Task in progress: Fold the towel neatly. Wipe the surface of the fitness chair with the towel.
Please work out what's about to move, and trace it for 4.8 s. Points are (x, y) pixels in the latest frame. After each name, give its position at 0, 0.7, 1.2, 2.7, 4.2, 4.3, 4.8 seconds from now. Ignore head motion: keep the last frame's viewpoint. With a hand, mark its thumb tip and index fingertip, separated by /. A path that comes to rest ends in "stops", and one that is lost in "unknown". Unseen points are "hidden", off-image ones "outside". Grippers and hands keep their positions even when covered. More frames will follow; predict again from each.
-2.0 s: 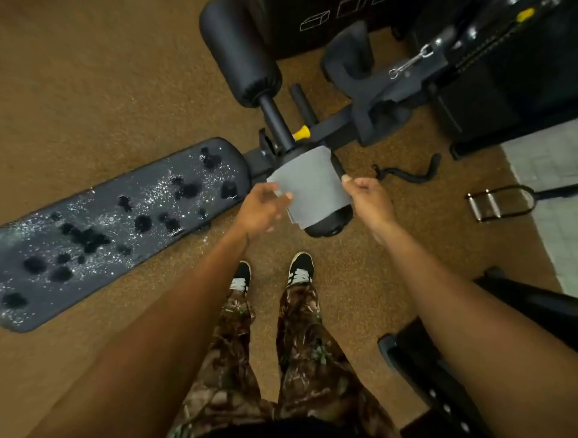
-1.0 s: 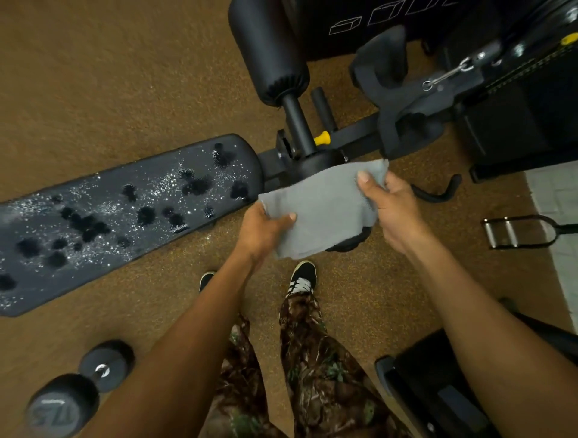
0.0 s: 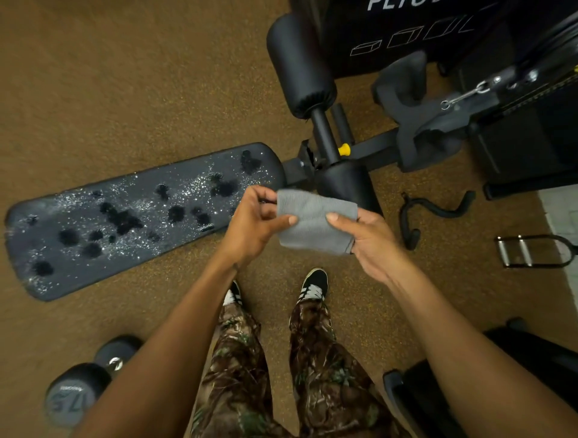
gray towel: (315, 222) (291, 210) (286, 221) (266, 181) (261, 166) (267, 166) (264, 156)
left hand: (296, 222)/(277, 200) (261, 198)/(262, 203) (272, 223)/(259, 194) (235, 212)/(236, 191) (251, 213)/(244, 185) stops
right hand: (328, 217)/(325, 207) (313, 181)/(311, 192) (302, 203)/(304, 181) (245, 196)/(258, 175) (255, 175)/(255, 160) (264, 175)/(265, 159) (267, 160)/(265, 148)

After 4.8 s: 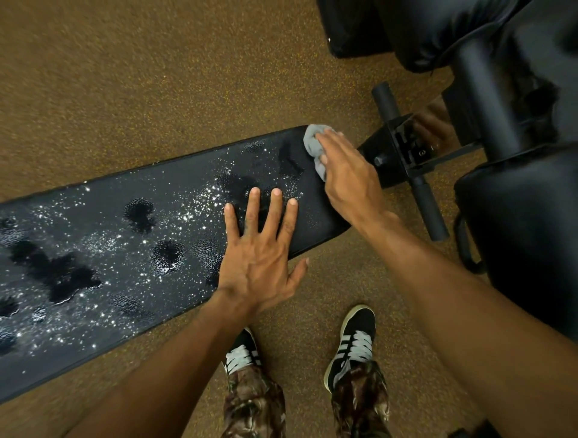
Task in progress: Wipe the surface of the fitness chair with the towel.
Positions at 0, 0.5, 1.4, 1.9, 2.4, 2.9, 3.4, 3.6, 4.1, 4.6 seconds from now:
gray towel: (321, 149) (316, 149) (330, 177) (334, 193) (333, 204) (326, 220) (320, 214) (308, 214) (321, 218) (321, 224)
left hand: (308, 256)/(289, 199) (306, 256)/(289, 199) (308, 254)/(283, 178) (309, 254)/(284, 178) (308, 254)/(283, 178) (308, 254)/(283, 179) (308, 254)/(283, 179) (308, 254)/(282, 180) (318, 198)/(303, 196) (316, 238)/(303, 225)
right hand: (329, 155)/(322, 135) (322, 154)/(315, 131) (336, 184)/(328, 159) (345, 198)/(341, 170) (333, 208)/(331, 184) (333, 210)/(331, 186) (330, 199)/(332, 177) (301, 212)/(306, 182) (320, 188)/(320, 178) (350, 179)/(348, 182)

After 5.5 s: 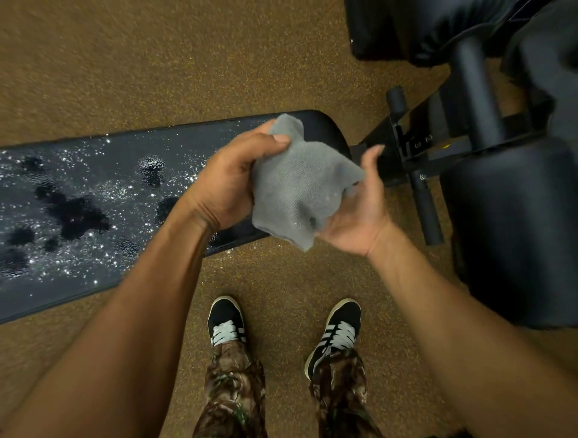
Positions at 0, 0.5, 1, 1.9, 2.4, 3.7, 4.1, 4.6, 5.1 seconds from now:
gray towel: (301, 186) (288, 189) (291, 201) (287, 183) (289, 136) (274, 145) (273, 114) (280, 116) (275, 126)
left hand: (291, 148)/(305, 141) (279, 164)/(289, 159) (268, 219)/(276, 182) (307, 199)/(300, 168) (288, 141)/(292, 123) (282, 161)/(284, 132) (268, 133)/(282, 103) (281, 132)/(295, 108) (279, 144)/(295, 123)
right hand: (368, 144)/(290, 170) (318, 171)/(306, 164) (326, 195)/(327, 169) (334, 157)/(339, 129) (334, 160)/(340, 132) (299, 196)/(338, 144) (287, 199)/(325, 144) (284, 204)/(325, 146) (284, 204)/(325, 146)

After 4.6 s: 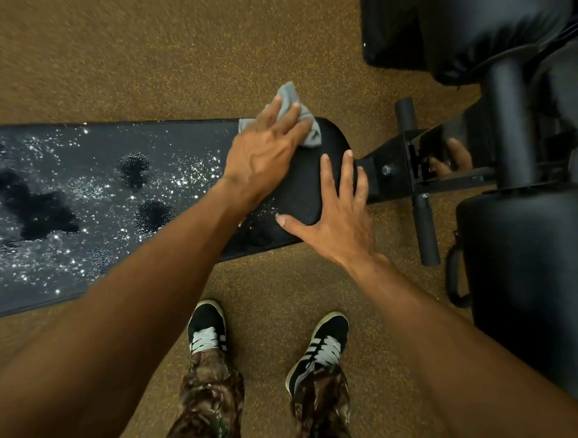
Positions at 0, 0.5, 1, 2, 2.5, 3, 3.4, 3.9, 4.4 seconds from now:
gray towel: (284, 120) (278, 130) (266, 151) (251, 162) (286, 193) (273, 193) (296, 177) (290, 202) (284, 235)
left hand: (283, 138)/(302, 112) (280, 151)/(300, 129) (267, 178)/(288, 152) (241, 199)/(247, 176) (285, 227)/(300, 195) (275, 221)/(284, 182) (283, 204)/(296, 181) (280, 229)/(292, 203) (260, 265)/(281, 244)
right hand: (280, 218)/(330, 157) (280, 218)/(330, 157) (323, 194)/(341, 151) (334, 193)/(348, 154) (332, 192)/(348, 154) (329, 195)/(345, 158) (330, 201)/(330, 166) (324, 203)/(329, 166) (318, 201)/(328, 164)

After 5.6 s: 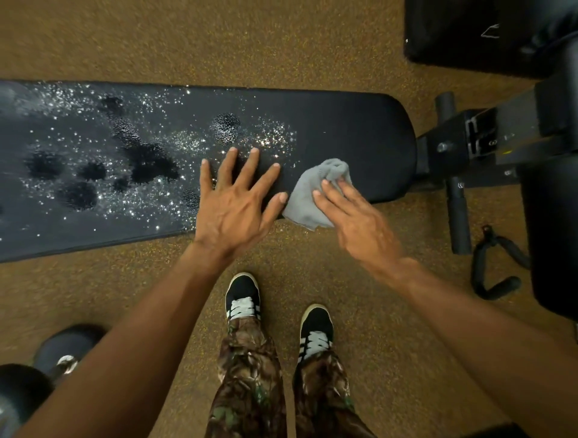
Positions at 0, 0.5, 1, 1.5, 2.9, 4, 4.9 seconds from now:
gray towel: (317, 192) (311, 181) (330, 182) (316, 160) (318, 136) (274, 122) (269, 103)
left hand: (282, 193)/(272, 166) (279, 196)/(269, 166) (284, 199)/(269, 166) (290, 207)/(269, 168) stops
right hand: (338, 216)/(320, 188) (314, 193)/(318, 168) (334, 152)/(338, 148) (293, 210)/(304, 154) (301, 149)/(310, 116) (261, 143)/(264, 112) (252, 120)/(261, 92)

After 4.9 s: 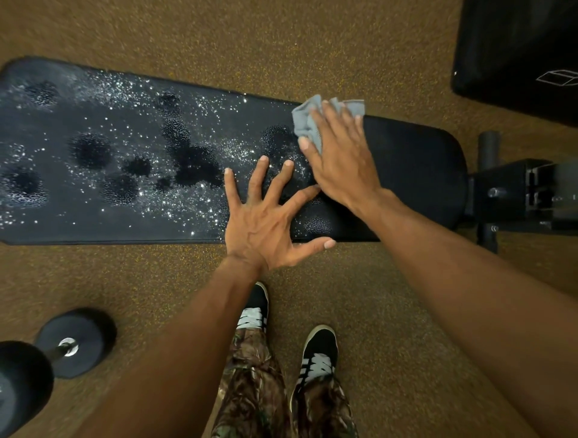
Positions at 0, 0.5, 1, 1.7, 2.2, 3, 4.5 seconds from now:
gray towel: (325, 123) (303, 118) (305, 119) (378, 150) (353, 131) (315, 195) (309, 183)
left hand: (332, 238)/(313, 185) (285, 183)/(266, 160) (300, 200)/(267, 168) (301, 204)/(265, 169) (301, 204)/(266, 169) (290, 195)/(267, 168) (258, 183)/(258, 164)
right hand: (306, 138)/(317, 111) (287, 133)/(295, 106) (290, 139)/(297, 110) (366, 165)/(381, 137) (342, 141)/(349, 126) (302, 213)/(306, 180) (289, 205)/(299, 166)

